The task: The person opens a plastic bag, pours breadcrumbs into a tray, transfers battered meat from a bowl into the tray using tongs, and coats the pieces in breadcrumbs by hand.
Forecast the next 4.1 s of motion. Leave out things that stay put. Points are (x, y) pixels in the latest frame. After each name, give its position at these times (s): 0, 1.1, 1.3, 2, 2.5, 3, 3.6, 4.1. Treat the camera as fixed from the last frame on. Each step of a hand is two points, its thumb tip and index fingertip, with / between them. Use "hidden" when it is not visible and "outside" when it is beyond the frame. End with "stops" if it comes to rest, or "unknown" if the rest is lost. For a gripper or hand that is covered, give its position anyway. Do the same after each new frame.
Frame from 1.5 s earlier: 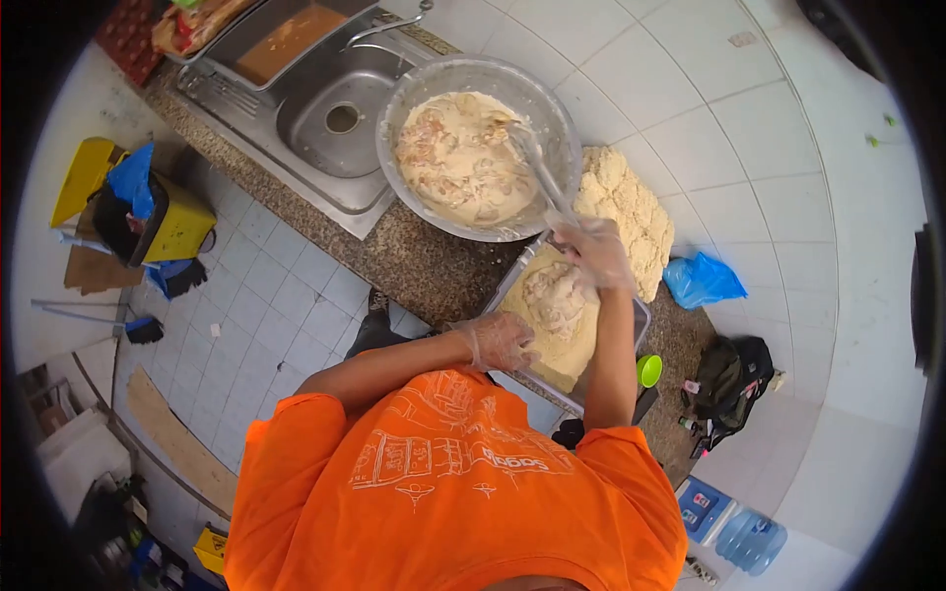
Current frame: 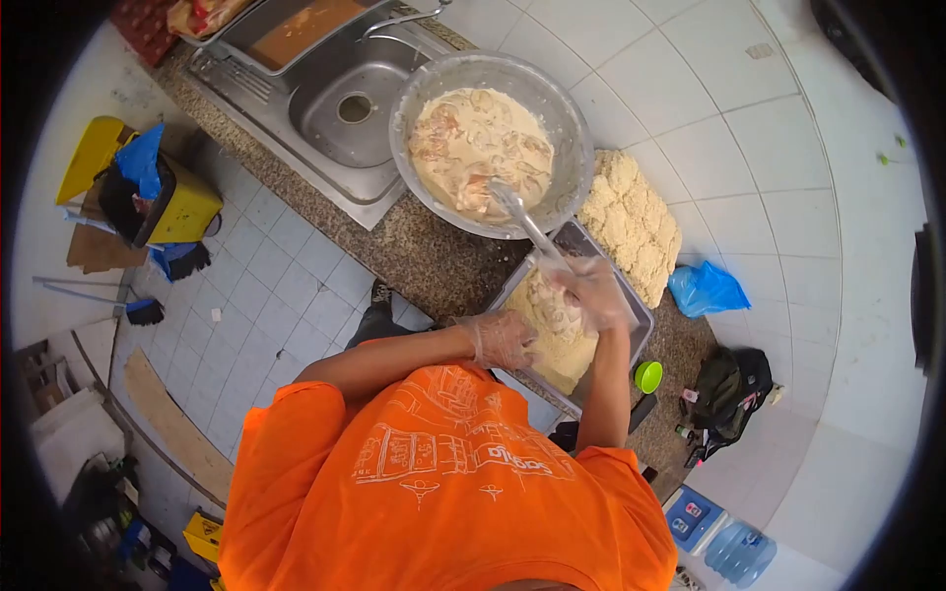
metal tongs: (535, 236) (576, 225) (565, 229) (598, 292) (603, 401) (605, 278) (511, 191) (505, 180)
battered meat piece: hidden hidden (501, 209) (564, 221) (562, 347) stops
left hand: (534, 354)/(516, 339) (537, 354)/(518, 340) (537, 353)/(517, 340) (538, 355)/(518, 342) (552, 341)/(540, 339) (551, 326)/(540, 326) (545, 328)/(536, 329) (542, 337)/(530, 335)
right hand: (557, 273)/(562, 282) (570, 220)/(569, 217) (561, 221)/(560, 221) (610, 340)/(608, 338) (621, 433)/(624, 434) (621, 292)/(625, 283) (515, 191)/(513, 187) (533, 213)/(540, 213)

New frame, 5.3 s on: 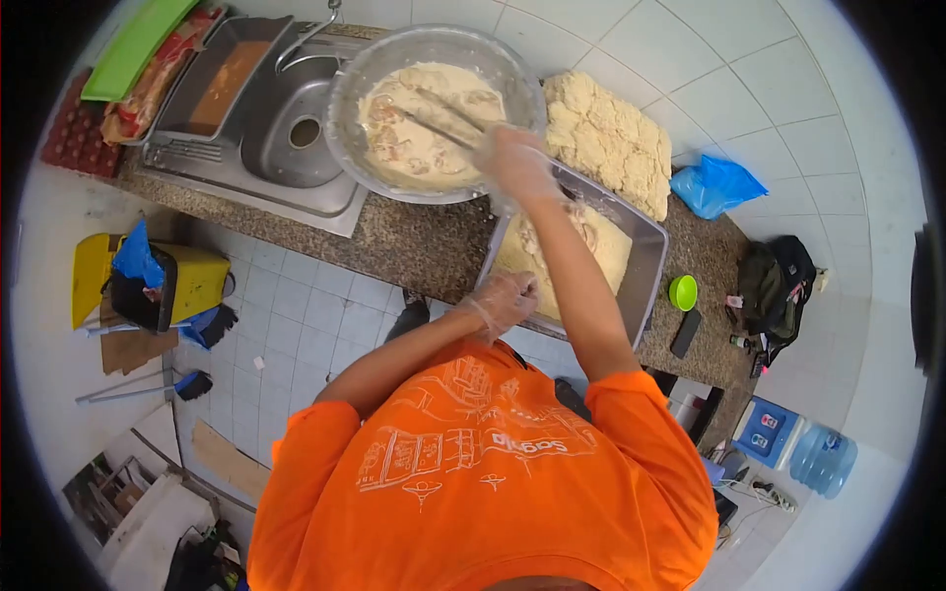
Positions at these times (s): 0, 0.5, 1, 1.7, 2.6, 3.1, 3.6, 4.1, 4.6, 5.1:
metal tongs: (455, 123) (468, 145) stops
battered meat piece: (573, 289) (573, 289) (573, 289) hidden hidden hidden hidden hidden hidden (619, 291)
left hand: (536, 291)/(529, 291) (536, 272)/(515, 266) (578, 267)/(581, 270) (553, 268)/(547, 274) (544, 258)/(539, 261) (604, 283)/(609, 287) (589, 262)/(590, 265) (553, 266)/(541, 273) (563, 268)/(559, 269) (546, 264)/(532, 271)
right hand: (486, 145)/(501, 146) (630, 218)/(632, 211) (606, 254)/(604, 252) (593, 296)/(592, 291) (626, 291)/(632, 277) (608, 291)/(595, 296) (598, 286)/(595, 283) (621, 284)/(617, 293) (590, 289)/(604, 289) (617, 287)/(620, 284)

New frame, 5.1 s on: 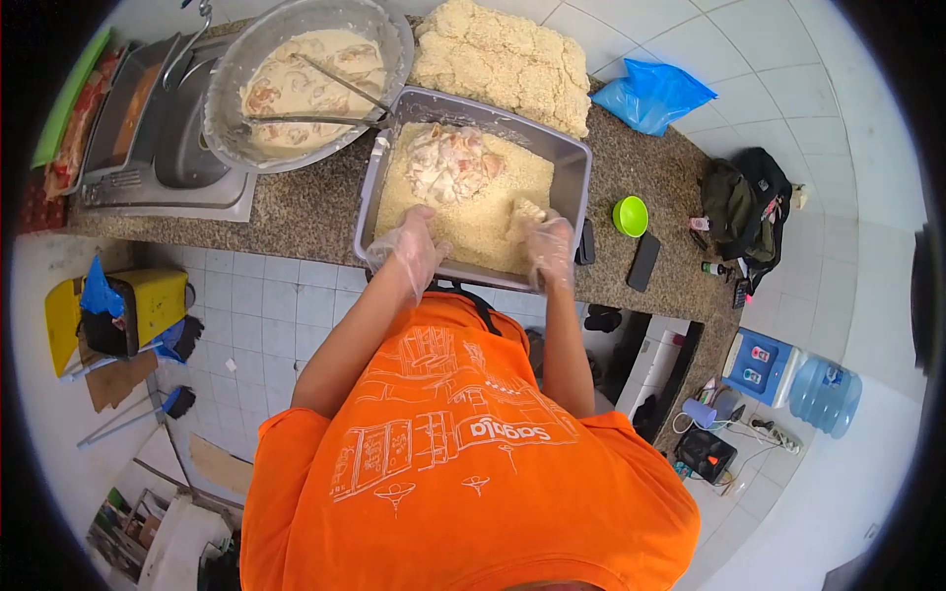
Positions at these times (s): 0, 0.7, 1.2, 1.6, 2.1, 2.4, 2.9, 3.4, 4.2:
battered meat piece: (525, 219) (535, 174) (521, 187) (521, 187) (516, 194) (514, 198) (518, 199) (548, 92) (455, 17)
left hand: (429, 202)/(427, 215) (422, 201)/(424, 210) (470, 197)/(489, 207) (500, 191)/(527, 194) (418, 204)/(430, 213) (407, 206)/(416, 219) (406, 199)/(416, 210) (401, 201)/(413, 209) (396, 202)/(413, 207)
right hand: (527, 215)/(533, 212) (556, 161)/(545, 156) (531, 219)/(534, 219) (541, 211)/(529, 217) (501, 199)/(504, 198) (518, 189)/(523, 189) (521, 200)/(532, 185) (555, 83)/(562, 77) (446, 34)/(467, 19)

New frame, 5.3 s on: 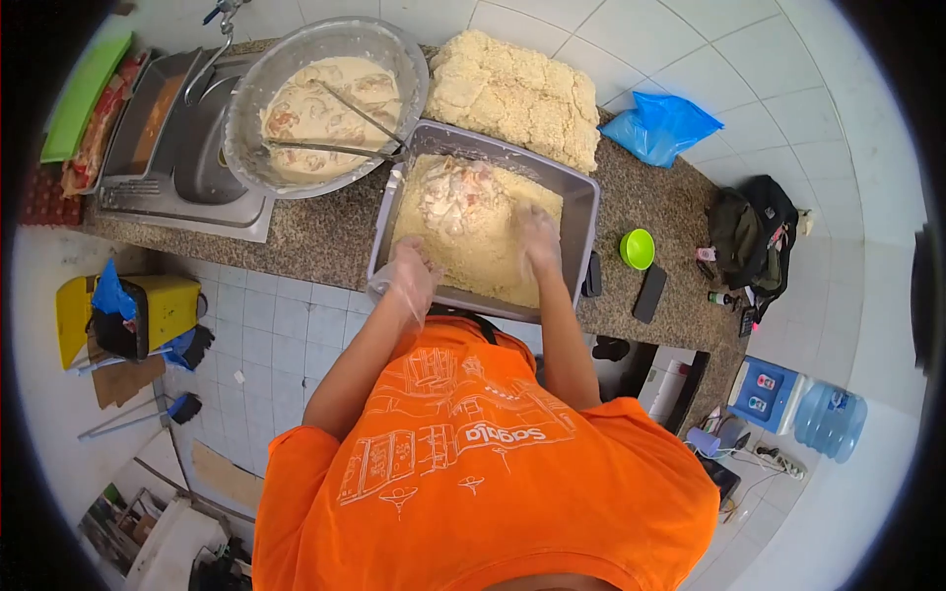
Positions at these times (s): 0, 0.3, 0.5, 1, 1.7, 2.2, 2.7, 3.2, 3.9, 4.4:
battered meat piece: hidden (506, 214) (514, 209) (520, 234) hidden hidden hidden hidden hidden hidden
left hand: (415, 234)/(425, 236) (415, 232)/(426, 234) (412, 232)/(421, 235) (430, 230)/(442, 232) (478, 220)/(497, 223) (449, 262)/(455, 264) (438, 211)/(447, 222) (410, 237)/(439, 277) (417, 196)/(427, 218) (414, 209)/(411, 211)
right hand: (522, 209)/(527, 204) (505, 215)/(505, 215) (520, 216)/(529, 207) (535, 222)/(546, 225) (529, 229)/(529, 232) (518, 217)/(523, 221) (526, 219)/(530, 216) (478, 195)/(483, 194) (418, 181)/(425, 177) (341, 193)/(347, 185)

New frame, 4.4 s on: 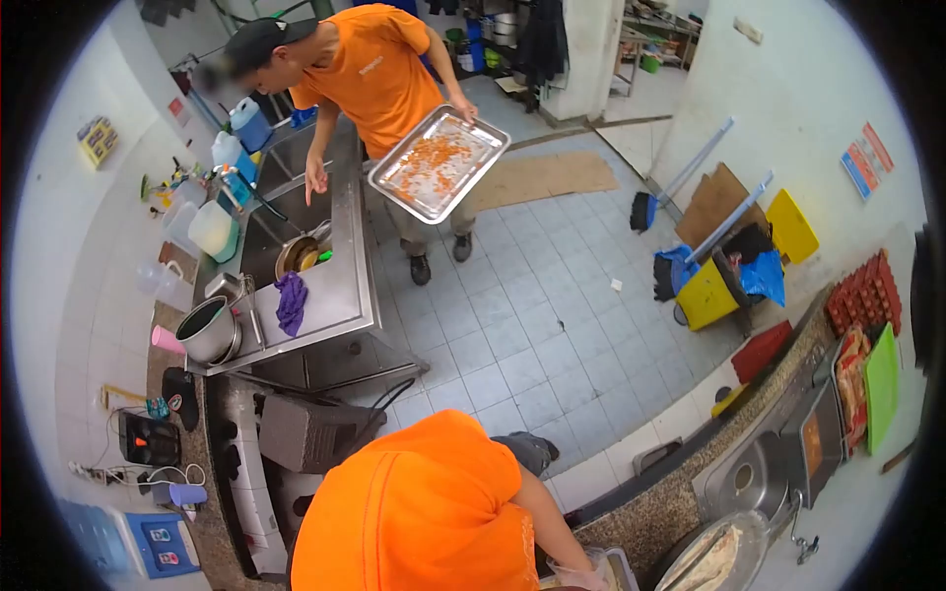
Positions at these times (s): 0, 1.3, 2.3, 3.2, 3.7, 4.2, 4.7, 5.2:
left hand: (602, 582)/(596, 568) (606, 569)/(615, 562) outside outside/(577, 585) outside outside outside (589, 590)/(573, 577)
right hand: (666, 573)/(664, 575) (681, 515)/(684, 520) outside outside outside outside outside outside

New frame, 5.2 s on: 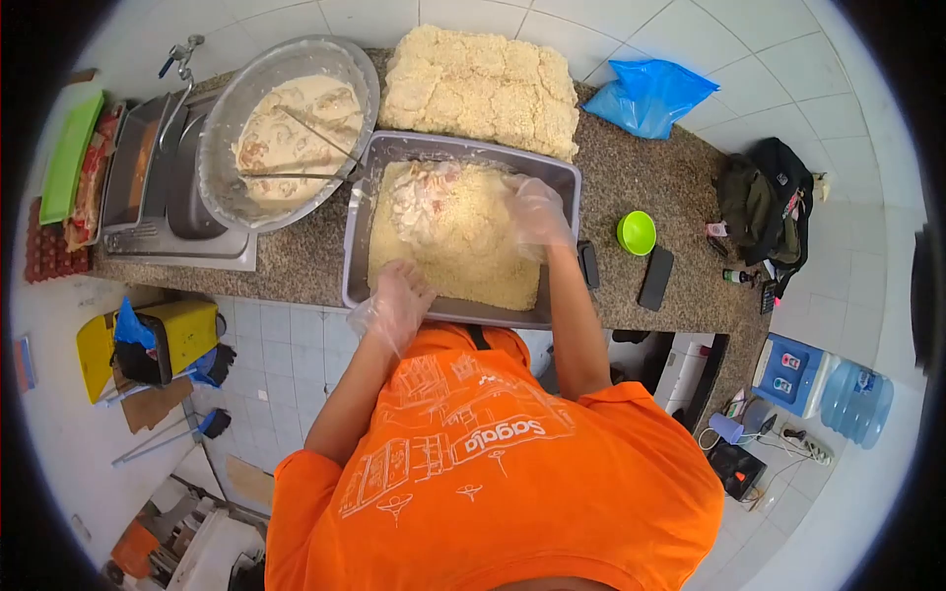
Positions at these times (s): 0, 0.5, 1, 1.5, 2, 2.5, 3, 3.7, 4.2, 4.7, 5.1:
battered meat piece: (493, 221) (495, 219) (479, 164) (410, 52) (396, 61) hidden hidden hidden hidden hidden hidden
right hand: (506, 201)/(510, 192) (502, 227)/(516, 208) (491, 155)/(503, 122) (426, 61)/(441, 40) (478, 175)/(468, 128) (472, 220)/(487, 218) (470, 239)/(477, 241) (452, 216)/(467, 223) (450, 210)/(459, 222) (440, 225)/(457, 215) (429, 228)/(443, 226)

